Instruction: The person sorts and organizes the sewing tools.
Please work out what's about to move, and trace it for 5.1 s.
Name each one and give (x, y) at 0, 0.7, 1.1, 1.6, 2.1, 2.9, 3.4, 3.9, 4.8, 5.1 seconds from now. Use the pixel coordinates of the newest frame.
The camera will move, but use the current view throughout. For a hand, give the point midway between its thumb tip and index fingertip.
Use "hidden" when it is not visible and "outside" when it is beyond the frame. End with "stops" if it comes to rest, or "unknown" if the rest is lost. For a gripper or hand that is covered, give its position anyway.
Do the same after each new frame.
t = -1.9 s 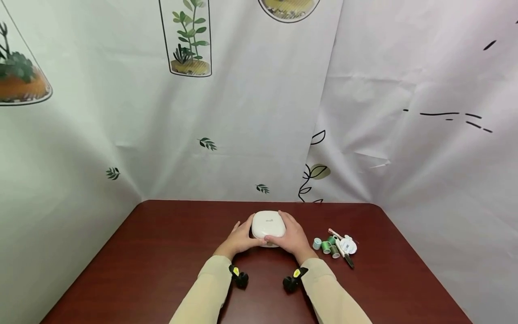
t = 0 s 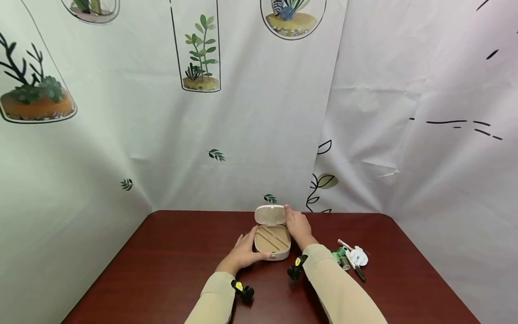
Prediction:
tan divider tray: (272, 239) (272, 239) (272, 239) (272, 239) (272, 239) (277, 243) (277, 243) (270, 234) (220, 234) (218, 236)
left hand: (261, 242) (261, 243) (261, 243) (261, 242) (262, 244) (270, 242) (272, 248) (261, 238) (213, 238) (212, 239)
right hand: (282, 212) (284, 218) (284, 220) (277, 233) (275, 245) stops

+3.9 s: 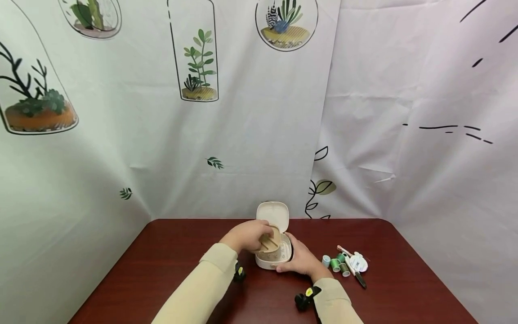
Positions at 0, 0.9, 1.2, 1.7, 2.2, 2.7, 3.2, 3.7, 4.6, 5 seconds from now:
tan divider tray: (269, 240) (218, 241) (217, 243) (218, 239) stops
left hand: (260, 245) (212, 245) (211, 247) (214, 242) (241, 230) (263, 253) stops
right hand: (276, 252) (275, 253) (275, 253) (275, 252) (277, 252) (278, 256) (285, 253) (322, 259) stops

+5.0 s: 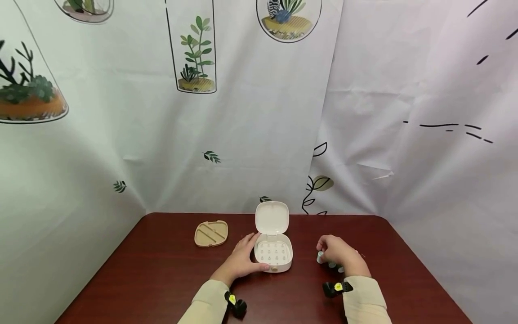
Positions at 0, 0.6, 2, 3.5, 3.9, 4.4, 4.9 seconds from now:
light blue thread spool: (321, 257) (317, 251) (265, 242) stops
right hand: (319, 259) (314, 252) (259, 245) (258, 247) (258, 246) (295, 240) (329, 252)

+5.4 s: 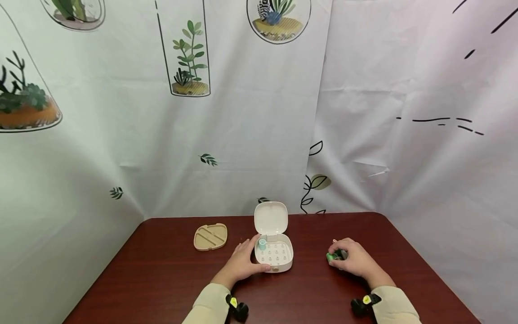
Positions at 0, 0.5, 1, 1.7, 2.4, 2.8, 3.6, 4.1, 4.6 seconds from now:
light green thread spool: (331, 257) (324, 253) (295, 244) (275, 240) (271, 241) stops
right hand: (328, 262) (321, 256) (292, 246) (272, 239) (268, 239) (267, 242) (268, 242) (274, 237) (303, 237)

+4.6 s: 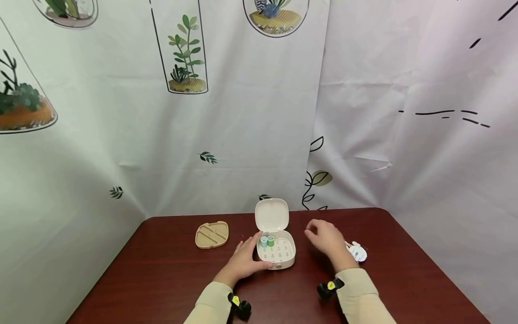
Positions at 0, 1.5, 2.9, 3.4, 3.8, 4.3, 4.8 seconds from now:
right hand: (304, 234) (332, 245) (277, 242) (275, 244) (274, 242) (277, 237) (306, 237)

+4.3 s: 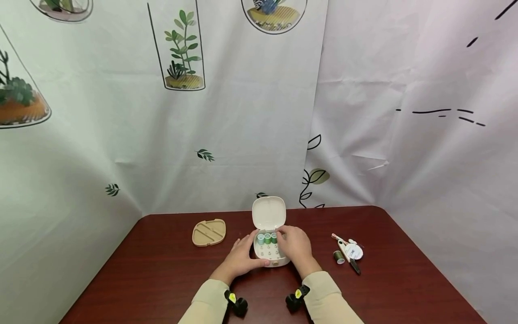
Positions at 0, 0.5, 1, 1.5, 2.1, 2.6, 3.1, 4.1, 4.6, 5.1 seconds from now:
olive green thread spool: (338, 257) (338, 257) (338, 257) (337, 259) (319, 232) (295, 232) (286, 233) (282, 235) stops
right hand: (274, 235) (303, 235) (333, 250) (336, 257) (316, 237) (293, 233) (282, 237) (279, 241) stops

